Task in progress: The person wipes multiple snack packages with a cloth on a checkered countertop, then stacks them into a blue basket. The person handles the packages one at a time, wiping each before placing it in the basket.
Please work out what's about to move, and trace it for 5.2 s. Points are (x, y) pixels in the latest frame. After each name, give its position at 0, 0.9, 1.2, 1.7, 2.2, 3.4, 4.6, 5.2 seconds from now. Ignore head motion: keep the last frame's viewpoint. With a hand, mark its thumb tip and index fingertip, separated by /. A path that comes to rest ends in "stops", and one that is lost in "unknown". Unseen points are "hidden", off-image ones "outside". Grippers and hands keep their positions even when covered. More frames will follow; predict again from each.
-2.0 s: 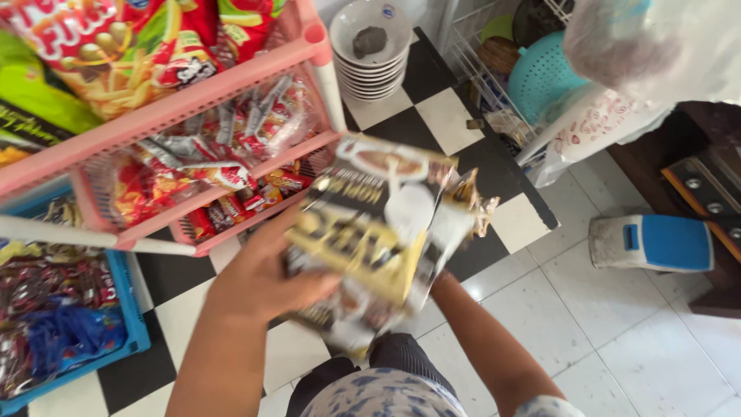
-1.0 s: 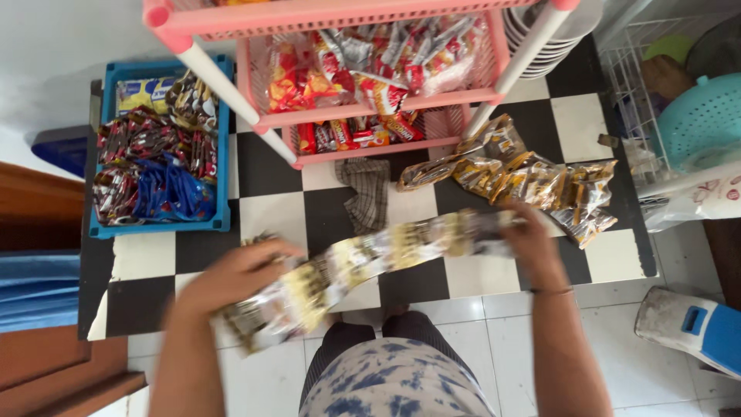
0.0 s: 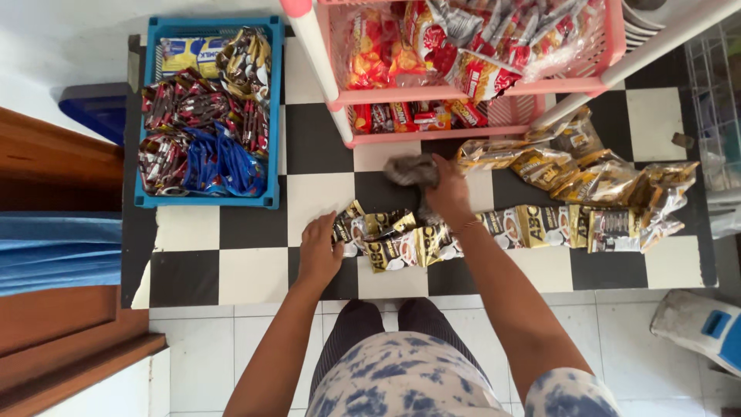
strip of ABC coffee sachets: (492, 229) (476, 223) (431, 222) (409, 226) (421, 226) (428, 225) (433, 225) (436, 220)
gray checked cloth: (417, 180) (545, 238) (443, 207) (417, 223) (272, 218) (304, 224) (324, 232) (316, 233)
left hand: (340, 246)/(332, 215) (353, 219)/(346, 202) (338, 232)/(324, 208) (310, 282)/(298, 253) (301, 280)/(289, 248) (300, 279)/(290, 247) (310, 264)/(303, 229) (311, 268)/(317, 236)
right hand: (424, 188)/(436, 154) (556, 240)/(570, 214) (459, 239)/(461, 195) (439, 227)/(434, 200) (298, 242)/(282, 222) (315, 258)/(314, 225) (342, 261)/(335, 230) (342, 252)/(331, 229)

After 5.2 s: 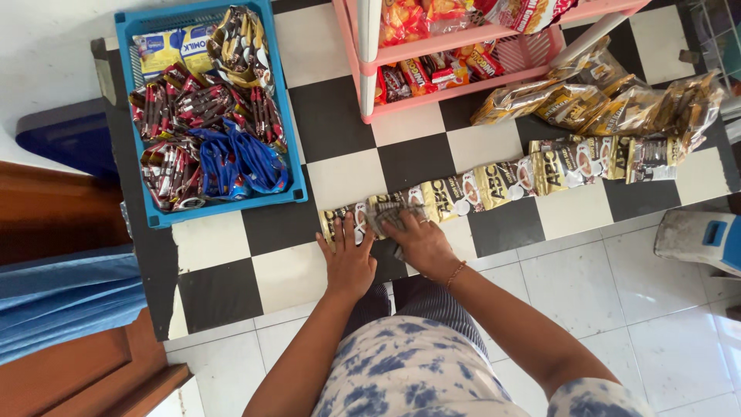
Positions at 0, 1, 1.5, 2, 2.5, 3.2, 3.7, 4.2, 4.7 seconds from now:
gray checked cloth: (391, 218) (437, 199) (438, 192) (417, 199) (409, 216) (451, 208) (525, 196) (519, 178) (513, 182)
left hand: (371, 258)/(372, 224) (385, 253)/(366, 226) (391, 255)/(384, 223) (389, 256)/(383, 224) (388, 256)/(381, 224) (383, 253)/(375, 225) (382, 250)/(371, 226) (444, 236)/(440, 205) (447, 237)/(441, 206)
right hand: (405, 234)/(391, 213) (434, 218)/(429, 193) (444, 223)/(435, 198) (430, 224)/(410, 200) (415, 228)/(400, 209) (454, 221)/(440, 200) (536, 186)/(529, 165) (521, 189)/(511, 166) (506, 194)/(505, 164)

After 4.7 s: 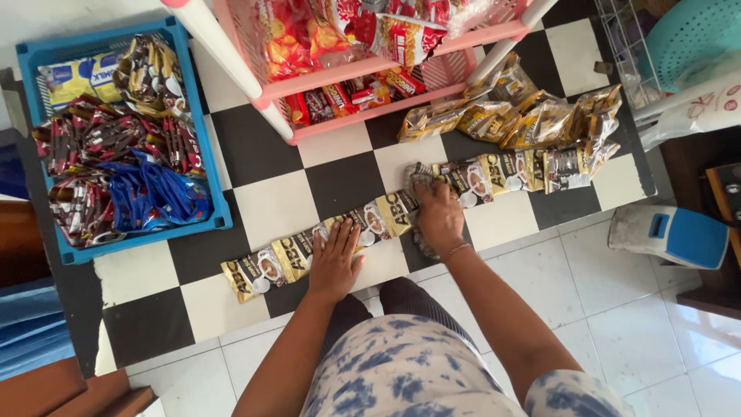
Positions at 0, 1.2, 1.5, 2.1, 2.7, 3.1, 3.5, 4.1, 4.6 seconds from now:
strip of ABC coffee sachets: (403, 208) (389, 218) (372, 225) (345, 225) (321, 236) (318, 235) (326, 232) (338, 229) (338, 231)
gray checked cloth: (421, 199) (483, 194) (491, 182) (323, 236) (328, 228) (322, 226) (364, 207) (379, 209) (407, 209)
left hand: (362, 256)/(354, 225) (384, 256)/(372, 221) (374, 257)/(366, 227) (318, 269)/(309, 259) (310, 269)/(305, 244) (308, 270)/(307, 245) (308, 270)/(307, 244) (363, 258)/(358, 226) (360, 257)/(354, 228)
right hand: (416, 211)/(413, 182) (489, 194)/(487, 173) (494, 192)/(489, 169) (343, 256)/(318, 239) (343, 253)/(328, 226) (336, 250)/(316, 231) (382, 225)/(377, 209) (391, 235)/(380, 208) (419, 238)/(402, 211)

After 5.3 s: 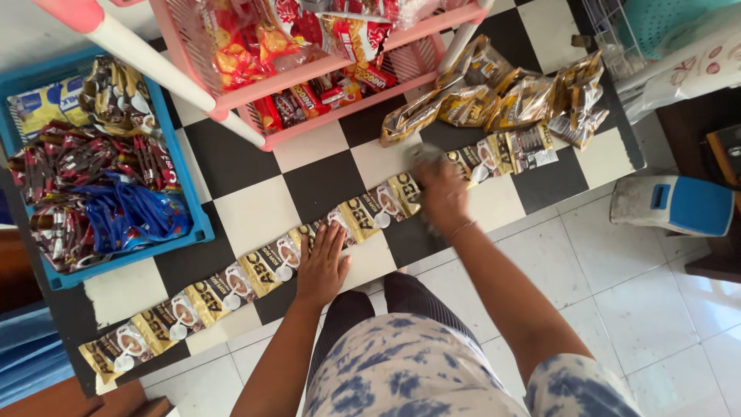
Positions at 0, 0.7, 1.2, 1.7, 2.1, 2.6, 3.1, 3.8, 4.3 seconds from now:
strip of ABC coffee sachets: (324, 234) (279, 258) (309, 245) (320, 238) (323, 234) (325, 235) (325, 238) (322, 244) (309, 248)
gray checked cloth: (426, 174) (482, 198) (525, 172) (419, 207) (452, 195) (496, 183) (550, 172) (591, 179) (613, 220)
left hand: (349, 257)/(341, 228) (321, 254)/(303, 232) (377, 247)/(370, 218) (401, 251)/(392, 219) (401, 250)/(392, 216) (399, 250)/(390, 217) (400, 253)/(390, 220) (399, 252)/(390, 222) (394, 255)/(387, 223)
right hand: (431, 192)/(422, 168) (484, 177)/(491, 149) (512, 190)/(507, 161) (428, 220)/(407, 209) (455, 210)/(438, 193) (490, 198)/(474, 178) (537, 174)/(537, 158) (575, 164)/(603, 141) (505, 177)/(495, 161)

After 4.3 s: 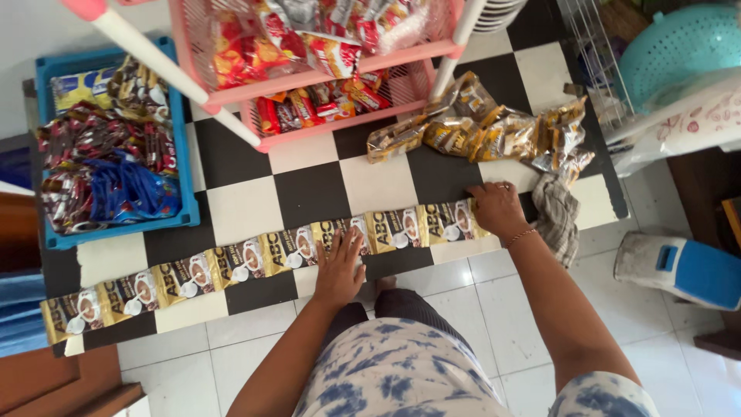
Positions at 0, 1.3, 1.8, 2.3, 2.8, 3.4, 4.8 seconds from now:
strip of ABC coffee sachets: (284, 250) (263, 295) (313, 269) (429, 213) (406, 193) (340, 206) (311, 210)
gray checked cloth: (556, 220) (556, 220) (556, 220) (556, 220) (556, 220) (556, 220) (519, 233)
left hand: (363, 267)/(359, 235) (329, 256)/(327, 226) (333, 275)/(300, 217) (326, 255)/(309, 223) (324, 252)/(342, 183) (291, 217)/(324, 190) (283, 217)/(314, 185)
right hand: (479, 205)/(470, 189) (355, 208)/(362, 187) (415, 204)/(408, 180) (740, 130)/outside (435, 186)/(437, 139) (364, 211)/(358, 167) (529, 220)/(544, 191)

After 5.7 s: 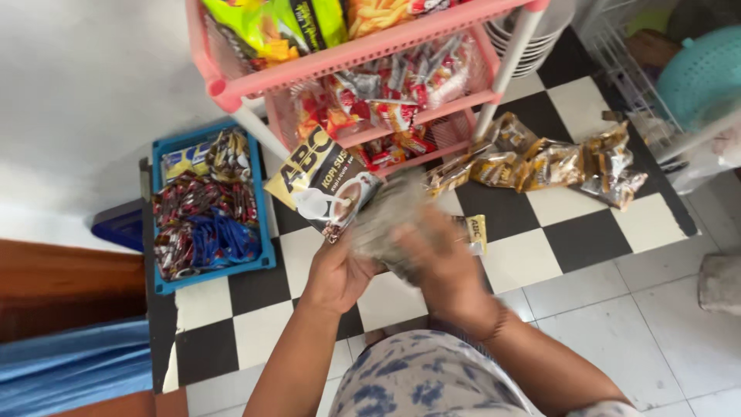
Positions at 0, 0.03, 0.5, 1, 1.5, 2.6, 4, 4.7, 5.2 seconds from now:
strip of ABC coffee sachets: (347, 206) (343, 206) (332, 220) (344, 229) (377, 231) (338, 245) (332, 249) (323, 252) (338, 247)
gray checked cloth: (391, 226) (374, 229) (457, 231) (423, 258) (309, 253) (401, 254) (323, 205) (357, 238) (394, 251)
left hand: (347, 225)/(358, 195) (345, 224)/(356, 196) (298, 219)/(328, 196) (261, 247)/(345, 211) (295, 276)/(367, 231) (247, 259)/(331, 216) (271, 259)/(339, 214) (245, 248)/(308, 202) (279, 264)/(338, 221)
right hand: (423, 263)/(403, 239) (414, 270)/(395, 250) (474, 223)/(474, 196) (422, 252)/(415, 219) (367, 265)/(336, 243) (411, 230)/(409, 205) (359, 241)/(345, 212) (375, 232)/(370, 208) (397, 244)/(383, 216)

